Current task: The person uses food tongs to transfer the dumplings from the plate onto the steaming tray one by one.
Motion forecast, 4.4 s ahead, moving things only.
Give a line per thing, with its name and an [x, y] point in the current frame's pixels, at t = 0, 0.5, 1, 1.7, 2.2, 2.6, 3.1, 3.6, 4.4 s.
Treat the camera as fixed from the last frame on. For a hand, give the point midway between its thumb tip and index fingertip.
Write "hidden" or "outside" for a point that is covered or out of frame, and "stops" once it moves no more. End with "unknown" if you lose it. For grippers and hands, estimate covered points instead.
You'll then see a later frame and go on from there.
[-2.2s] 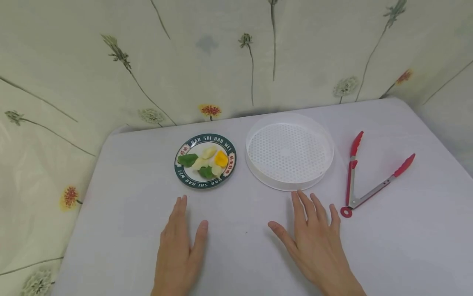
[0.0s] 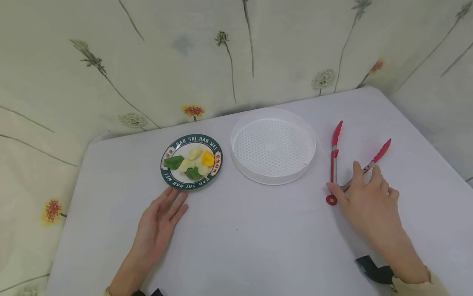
red-tipped metal tongs: [348, 163] [348, 162] [350, 168] [352, 173] [354, 175] [358, 176] [357, 175] [357, 175] [366, 167]
right hand: [347, 178] [346, 174] [350, 177] [355, 176] [354, 173] [361, 172] [357, 173] [358, 173] [366, 162]

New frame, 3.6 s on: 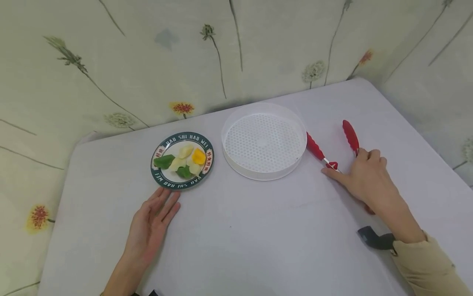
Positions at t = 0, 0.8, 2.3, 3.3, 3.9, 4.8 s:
red-tipped metal tongs: [348, 169] [356, 160] [292, 162] [246, 178] [233, 178] [226, 175]
right hand: [348, 166] [356, 155] [292, 160] [251, 180] [238, 183] [234, 179]

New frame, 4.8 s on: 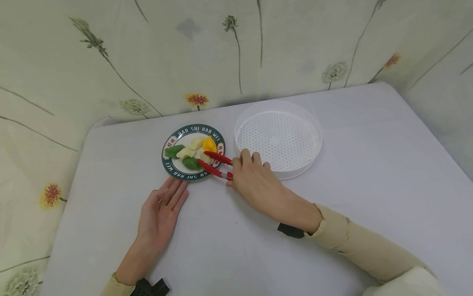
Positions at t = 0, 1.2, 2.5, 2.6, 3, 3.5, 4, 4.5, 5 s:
red-tipped metal tongs: [236, 171] [275, 151] [280, 151] [278, 151] [269, 152] [242, 158] [236, 158] stops
white dumpling: [205, 157] [241, 130] [250, 142] stops
right hand: [244, 176] [281, 156] [286, 158] [286, 157] [276, 159] [251, 165] [243, 163] stops

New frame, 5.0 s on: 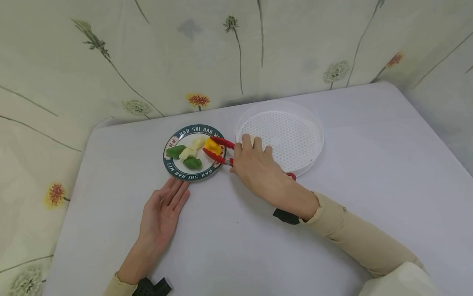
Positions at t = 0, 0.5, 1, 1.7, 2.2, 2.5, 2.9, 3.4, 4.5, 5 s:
red-tipped metal tongs: [239, 157] [248, 152] [272, 142] [291, 141] [290, 142] [285, 138] [253, 156] [232, 169] [226, 168] [230, 169]
yellow dumpling: [213, 146] [219, 139] [242, 127] [265, 129] [264, 130] stops
right hand: [246, 162] [256, 156] [280, 149] [296, 149] [295, 149] [289, 147] [261, 162] [240, 173] [233, 172] [236, 172]

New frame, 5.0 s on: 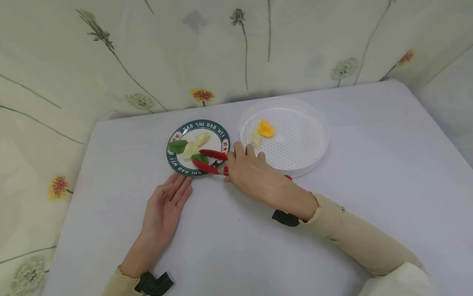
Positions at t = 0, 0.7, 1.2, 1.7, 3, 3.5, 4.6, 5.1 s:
red-tipped metal tongs: [234, 166] [240, 164] [244, 161] [267, 150] [312, 155] [314, 150] [247, 160] [230, 161]
green dumpling: [200, 159] [206, 154] [209, 151] [228, 135] [276, 140] [280, 144] stops
right hand: [239, 169] [247, 169] [251, 167] [273, 156] [318, 164] [319, 158] [256, 166] [235, 162]

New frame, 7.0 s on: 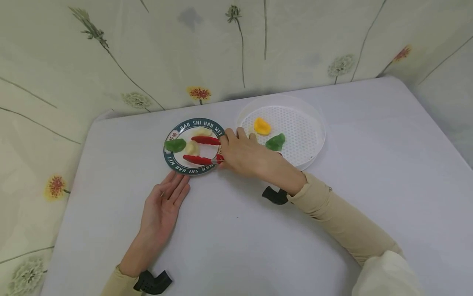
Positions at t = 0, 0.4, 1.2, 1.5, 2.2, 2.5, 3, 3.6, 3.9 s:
red-tipped metal tongs: [225, 151] [234, 148] [252, 142] [266, 134] [298, 126] [306, 125] [308, 124] [303, 124] [289, 131]
white dumpling: [192, 148] [199, 144] [214, 136] [226, 126] [258, 115] [269, 115] [272, 114] [270, 119] hidden
right hand: [232, 156] [240, 154] [258, 149] [271, 142] [299, 134] [308, 134] [311, 133] [305, 134] [292, 140]

